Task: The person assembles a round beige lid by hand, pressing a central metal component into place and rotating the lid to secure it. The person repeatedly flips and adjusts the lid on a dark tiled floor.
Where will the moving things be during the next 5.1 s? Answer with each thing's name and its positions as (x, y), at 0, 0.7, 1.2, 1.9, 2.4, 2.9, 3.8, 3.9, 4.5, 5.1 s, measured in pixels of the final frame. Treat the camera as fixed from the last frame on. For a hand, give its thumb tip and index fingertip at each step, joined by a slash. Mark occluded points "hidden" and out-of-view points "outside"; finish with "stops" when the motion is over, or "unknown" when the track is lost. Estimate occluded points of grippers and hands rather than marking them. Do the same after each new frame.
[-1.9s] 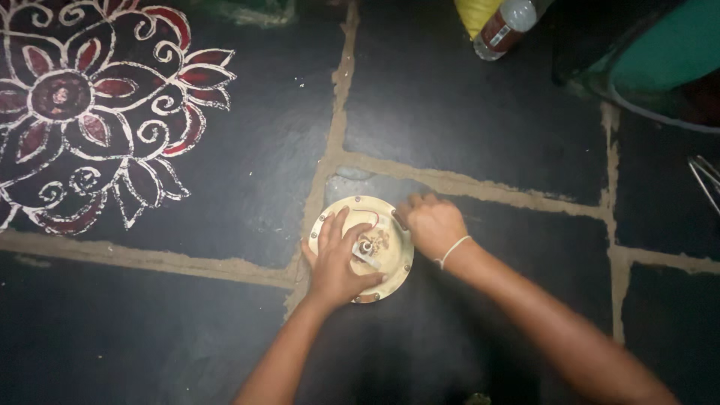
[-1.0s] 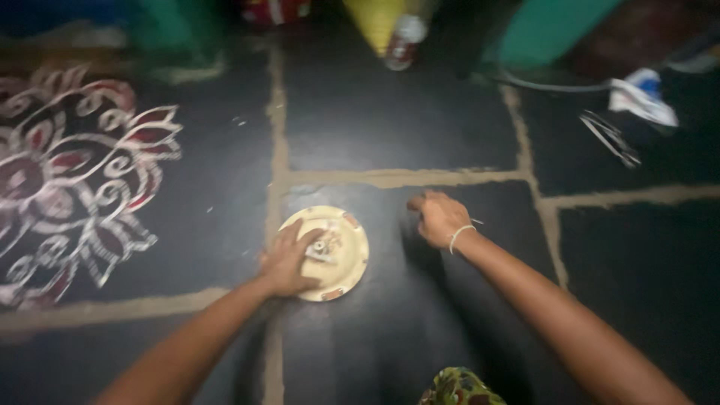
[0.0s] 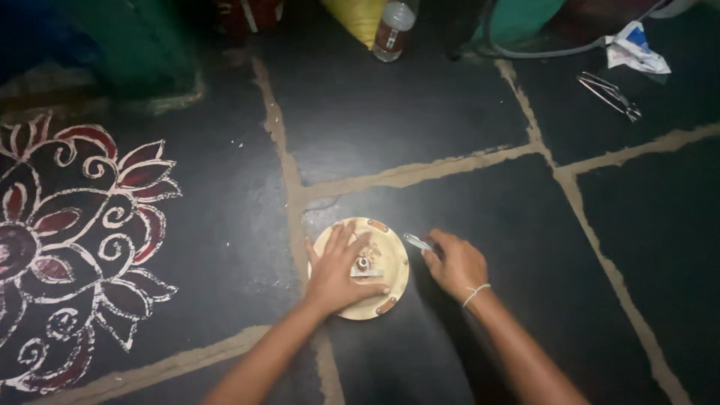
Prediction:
steel fork: (430, 247) (429, 218) (427, 218) (404, 232) (402, 230) (397, 233) (450, 271) (450, 270) (448, 271) (425, 262)
right hand: (426, 253)/(428, 238) (421, 227)/(402, 219) (416, 231)/(406, 227) (396, 238)/(397, 230) (393, 239)/(400, 235) (387, 241)/(395, 234) (427, 270)/(429, 265) (427, 269)/(430, 265) (425, 270)/(426, 266) (416, 258)/(410, 252)

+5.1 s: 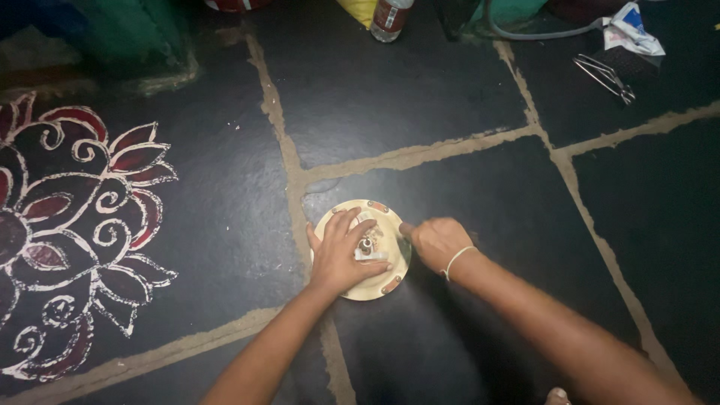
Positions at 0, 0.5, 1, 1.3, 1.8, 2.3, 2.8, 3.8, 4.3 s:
round beige lid with metal shaft: (361, 250) (360, 251) (362, 252) (362, 252) (363, 251) (363, 251) (361, 251) (362, 250) (362, 235)
steel fork: (428, 242) (426, 243) (437, 250) (466, 251) (458, 252) (453, 250) (423, 249) (445, 270) (455, 257)
small metal bracket: (369, 252) (369, 253) (369, 253) (368, 254) (368, 253) (370, 253) (370, 253) (369, 253) (369, 234)
left hand: (387, 273)/(373, 227) (387, 274)/(373, 226) (387, 275)/(375, 227) (388, 274)/(374, 226) (386, 274)/(374, 226) (389, 275)/(375, 227) (387, 276)/(377, 227) (388, 274)/(375, 226) (386, 251)/(369, 209)
right hand: (418, 238)/(412, 233) (418, 246)/(421, 247) (415, 245)/(419, 245) (431, 243)/(435, 236) (428, 248)/(424, 237) (423, 248)/(421, 242) (409, 252)/(411, 250) (428, 277)/(412, 264) (428, 260)/(426, 248)

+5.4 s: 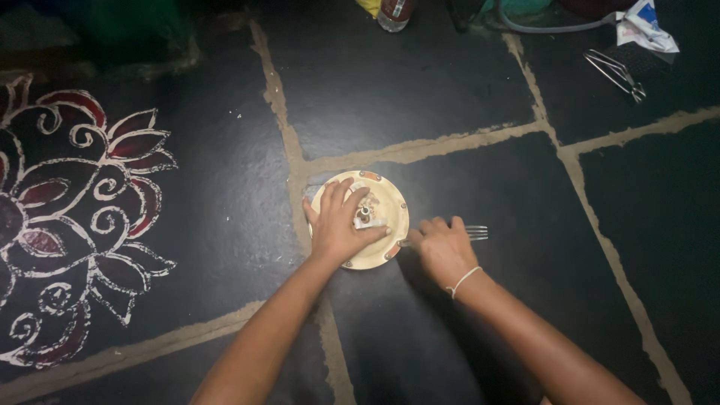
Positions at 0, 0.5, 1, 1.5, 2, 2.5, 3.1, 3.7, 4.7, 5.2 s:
steel fork: (444, 237) (423, 249) (435, 255) (445, 259) (439, 257) (436, 256) (423, 257) (476, 284) (417, 281) (417, 281)
small metal bracket: (367, 220) (369, 223) (369, 224) (369, 220) (369, 220) (369, 222) (368, 221) (369, 218) (359, 212) (353, 206)
left hand: (387, 237)/(367, 193) (388, 237)/(368, 192) (387, 240)/(370, 195) (390, 231)/(363, 191) (392, 229)/(361, 190) (392, 228)/(361, 190) (391, 229)/(360, 191) (385, 234)/(362, 188) (305, 193)/(320, 212) (323, 208)/(323, 208)
right hand: (424, 246)/(415, 240) (398, 250)/(410, 241) (411, 254)/(416, 252) (430, 267)/(420, 253) (420, 260)/(418, 258) (419, 261)/(413, 254) (408, 259)/(405, 246) (442, 259)/(441, 253) (386, 235)/(357, 209) (356, 206)/(366, 204)

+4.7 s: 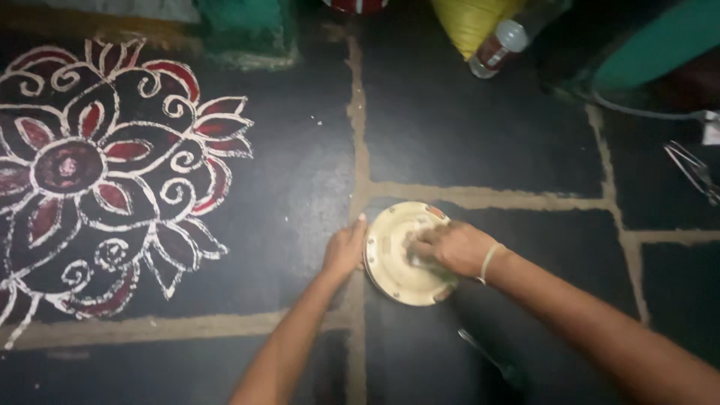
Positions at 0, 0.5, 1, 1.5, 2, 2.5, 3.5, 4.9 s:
round beige lid with metal shaft: (413, 253) (414, 253) (416, 250) (415, 253) (412, 253) (414, 248) (421, 290) (408, 286)
small metal bracket: (416, 250) (411, 242) (408, 246) (476, 312) stops
left hand: (363, 217)/(370, 238) (379, 236)/(375, 235) (378, 234)/(378, 238) (374, 234)/(376, 239) (364, 228)/(375, 241) (389, 254)/(380, 245) (436, 261)/(409, 255) (402, 246)/(404, 225)
right hand: (437, 279)/(413, 246) (414, 243)/(423, 243) (407, 270)/(397, 234) (479, 316)/(483, 283) (448, 280)/(382, 269) (427, 299)/(387, 237) (413, 334)/(449, 260) (416, 336)/(431, 259)

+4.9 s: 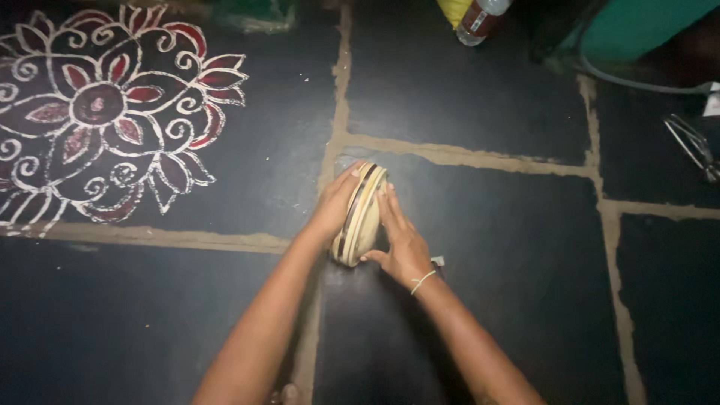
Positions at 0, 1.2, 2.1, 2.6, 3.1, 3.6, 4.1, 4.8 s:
round beige lid with metal shaft: (360, 215) (358, 216) (367, 212) (378, 207) (383, 202) (380, 202) (382, 207) (370, 207)
left hand: (356, 175)/(366, 163) (353, 176)/(366, 165) (369, 169)/(373, 158) (371, 159)/(367, 152) (365, 161)/(347, 146) (358, 160)/(359, 145) (358, 162)/(367, 151) (394, 179)/(371, 147)
right hand: (363, 262)/(381, 191) (361, 264)/(382, 196) (368, 252)/(396, 177) (389, 233)/(403, 184) (409, 201)/(411, 183) (395, 208)/(401, 190) (405, 203)/(401, 189) (446, 212)/(445, 219)

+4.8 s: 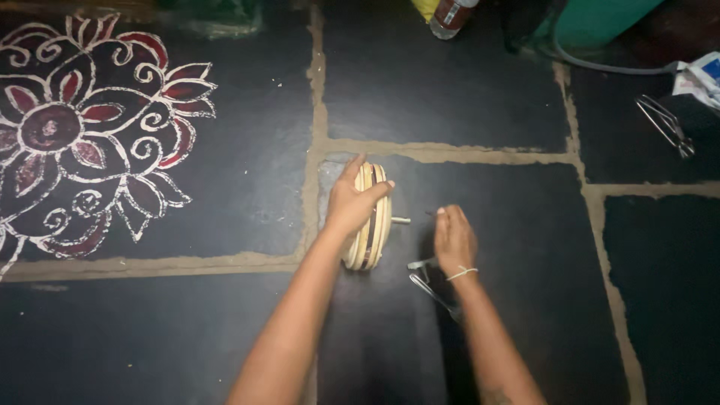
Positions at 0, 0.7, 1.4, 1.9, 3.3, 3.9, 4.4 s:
round beige lid with metal shaft: (368, 217) (365, 213) (378, 212) (378, 190) (408, 215) (411, 215) (400, 222)
left hand: (390, 186)/(362, 154) (396, 183)/(368, 153) (386, 232)/(386, 186) (364, 168)/(358, 176) (398, 191)/(387, 203) (403, 191)/(397, 191) (398, 247)/(370, 210)
right hand: (444, 212)/(443, 218) (409, 221)/(419, 193) (405, 193)/(403, 181) (405, 160)/(390, 169) (448, 183)/(424, 198) (456, 167)/(427, 188) (454, 178)/(425, 185)

